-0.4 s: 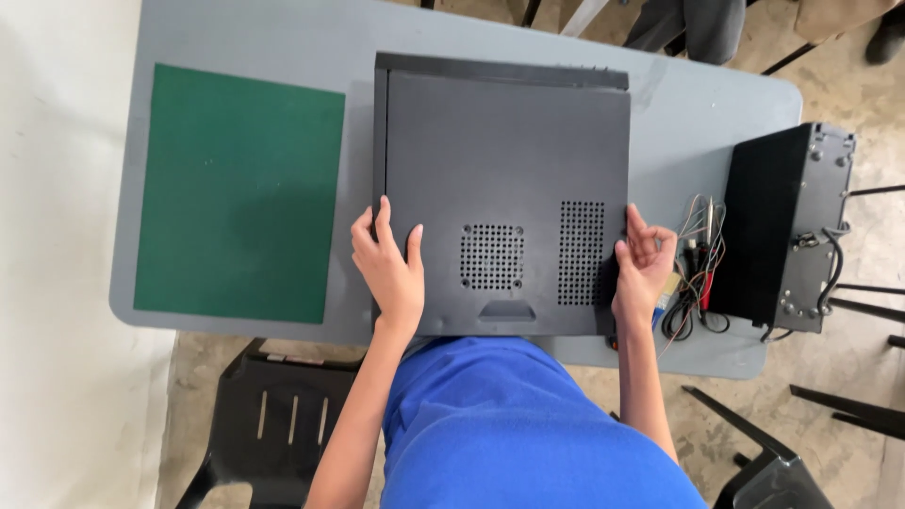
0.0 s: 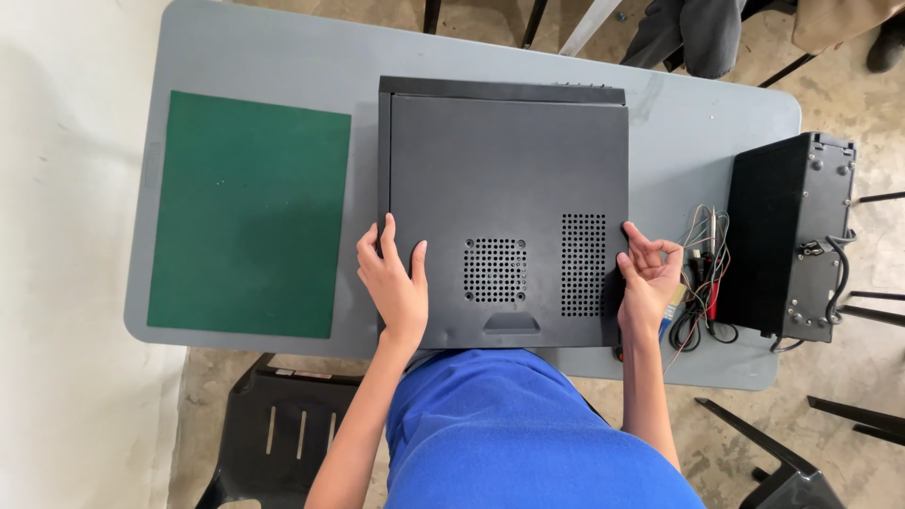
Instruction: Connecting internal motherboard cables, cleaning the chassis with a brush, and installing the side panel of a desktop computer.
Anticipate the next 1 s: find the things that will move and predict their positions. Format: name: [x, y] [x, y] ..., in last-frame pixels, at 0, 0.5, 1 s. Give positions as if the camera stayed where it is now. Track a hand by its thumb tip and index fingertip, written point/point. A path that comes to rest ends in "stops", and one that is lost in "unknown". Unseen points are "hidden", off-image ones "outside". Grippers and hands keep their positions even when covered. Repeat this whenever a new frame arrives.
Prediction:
left hand: [421, 243]/[391, 220] [423, 244]/[394, 221] [566, 126]/[547, 70]
right hand: [618, 254]/[650, 251] [621, 254]/[652, 244] [624, 253]/[632, 227]

